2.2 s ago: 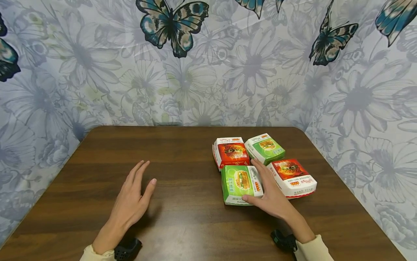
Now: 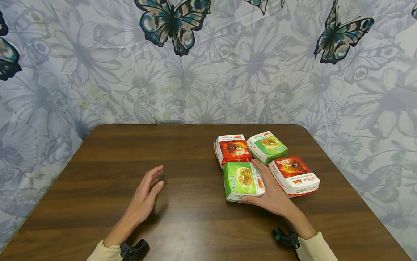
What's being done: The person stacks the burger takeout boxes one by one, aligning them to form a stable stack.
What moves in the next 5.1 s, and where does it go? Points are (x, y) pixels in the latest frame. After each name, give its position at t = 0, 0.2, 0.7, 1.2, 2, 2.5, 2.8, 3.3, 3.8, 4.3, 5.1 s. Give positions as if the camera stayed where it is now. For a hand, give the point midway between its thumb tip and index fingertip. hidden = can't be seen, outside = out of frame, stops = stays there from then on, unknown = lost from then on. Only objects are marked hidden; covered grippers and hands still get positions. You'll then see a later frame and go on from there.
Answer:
green burger box: (244, 182) (244, 182) (244, 181) (244, 181) (244, 181) (243, 181) (242, 181) (242, 182) (240, 184) (239, 184) (236, 186)
right hand: (248, 180) (248, 180) (247, 180) (247, 181) (246, 181) (246, 181) (245, 181) (244, 182) (243, 183) (242, 184) (239, 186)

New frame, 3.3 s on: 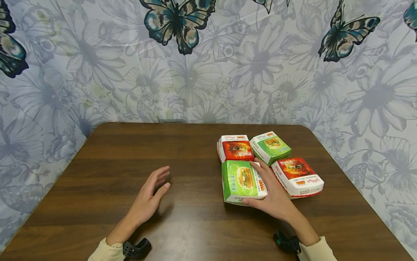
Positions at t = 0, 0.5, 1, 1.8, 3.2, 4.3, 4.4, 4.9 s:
green burger box: (244, 182) (243, 184) (242, 184) (238, 186) (235, 190) (230, 193) stops
left hand: (168, 177) (170, 179) (171, 179) (171, 180) (173, 181) (177, 184) (178, 184) (182, 187)
right hand: (247, 182) (246, 183) (245, 184) (241, 186) (238, 189) (234, 192) stops

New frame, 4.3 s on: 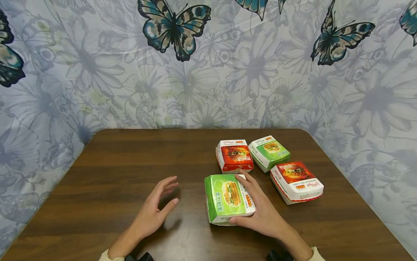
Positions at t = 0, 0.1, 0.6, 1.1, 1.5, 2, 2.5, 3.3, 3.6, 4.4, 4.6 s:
green burger box: (229, 198) (229, 198) (227, 200) (227, 199) (227, 199) (225, 200) (224, 201) (221, 203) (220, 205) stops
left hand: (175, 190) (176, 190) (181, 193) (183, 194) (184, 195) (185, 195) (188, 197) (192, 201) (194, 203) (197, 207) (197, 209)
right hand: (233, 198) (233, 197) (230, 199) (229, 199) (229, 198) (228, 199) (227, 200) (224, 203) (224, 204) unknown

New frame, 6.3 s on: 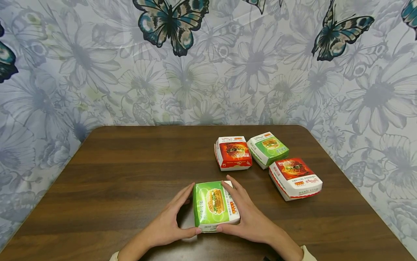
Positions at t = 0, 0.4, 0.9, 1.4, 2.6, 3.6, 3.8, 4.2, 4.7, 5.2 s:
right hand: (220, 206) (220, 205) (221, 205) (223, 203) (235, 189) (241, 185) (244, 182) (249, 179) (257, 175) (263, 172)

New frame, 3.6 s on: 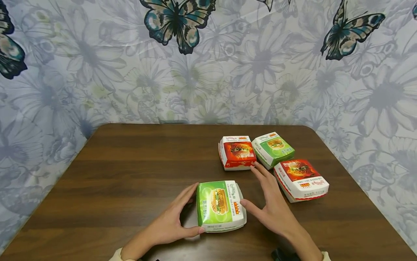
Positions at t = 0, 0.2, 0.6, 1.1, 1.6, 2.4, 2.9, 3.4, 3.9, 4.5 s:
right hand: (246, 185) (249, 183) (254, 179) (262, 176) (269, 173) (281, 169) (286, 168) (294, 168) (299, 168) (302, 169)

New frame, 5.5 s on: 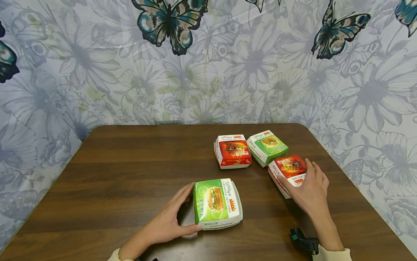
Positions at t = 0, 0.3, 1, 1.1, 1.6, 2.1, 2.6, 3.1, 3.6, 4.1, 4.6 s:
red burger box: (295, 175) (294, 175) (293, 175) (293, 175) (294, 174) (295, 171) (294, 170) (292, 168) (292, 166) (290, 165) (289, 164)
right hand: (296, 169) (294, 170) (292, 171) (292, 171) (293, 169) (295, 167) (294, 166) (293, 165) (291, 164) stops

